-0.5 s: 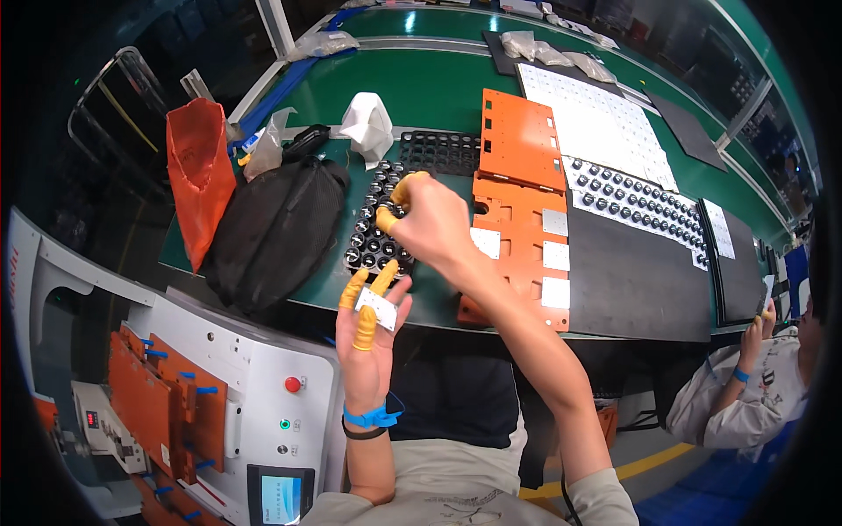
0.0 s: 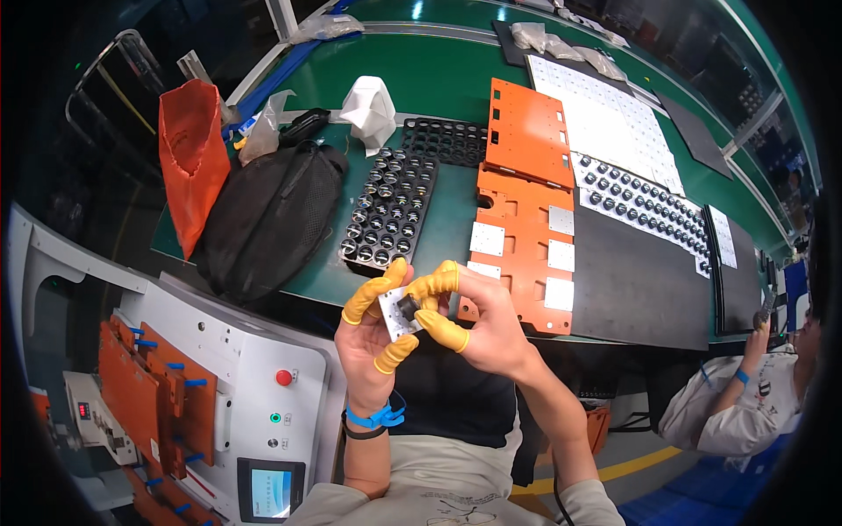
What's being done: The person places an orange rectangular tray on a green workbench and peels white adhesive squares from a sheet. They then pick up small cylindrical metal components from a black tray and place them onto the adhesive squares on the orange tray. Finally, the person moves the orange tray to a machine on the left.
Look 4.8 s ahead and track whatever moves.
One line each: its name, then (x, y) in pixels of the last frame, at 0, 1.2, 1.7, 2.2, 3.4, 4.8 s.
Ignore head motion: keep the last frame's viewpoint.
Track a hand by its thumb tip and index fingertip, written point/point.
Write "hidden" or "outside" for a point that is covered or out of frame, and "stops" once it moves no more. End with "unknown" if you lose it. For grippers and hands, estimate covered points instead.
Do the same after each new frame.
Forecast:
orange hinged rectangular tray: (525, 213) (525, 213) (525, 213) (525, 213) (519, 215) (521, 247)
small white square plate: (397, 313) (467, 311) (514, 263) (479, 200) (482, 203) hidden
small dark cylindrical component: (409, 308) (461, 296) hidden hidden hidden hidden
left hand: (418, 344)/(380, 274) (464, 316)/(452, 275) (511, 266)/(496, 252) (473, 192)/(451, 196) (478, 198)/(453, 206) (485, 314)/(462, 296)
right hand: (418, 323)/(415, 298) (464, 307)/(482, 279) (516, 285)/(521, 262) (532, 287)/(535, 266) (567, 132)/(583, 125) (563, 278)/(547, 270)

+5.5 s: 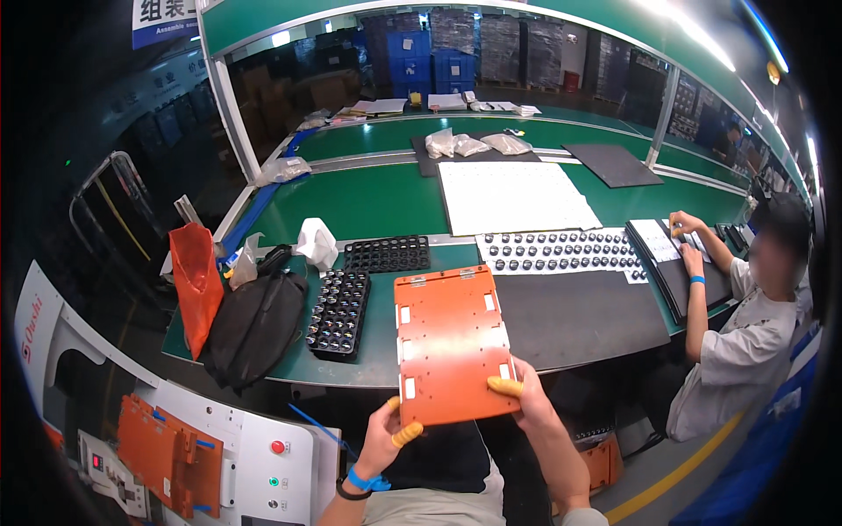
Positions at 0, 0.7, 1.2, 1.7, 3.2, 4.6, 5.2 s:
orange hinged rectangular tray: (454, 345) (274, 415) (158, 483) hidden hidden hidden outside
left hand: (423, 424)/(419, 397) (281, 518)/(271, 476) outside/(164, 524) unknown
right hand: (489, 377)/(481, 357) (324, 452)/(314, 422) (251, 511)/(225, 487) (367, 380)/(353, 373) (421, 373)/(410, 364) (415, 383)/(415, 372) (435, 368)/(425, 351)

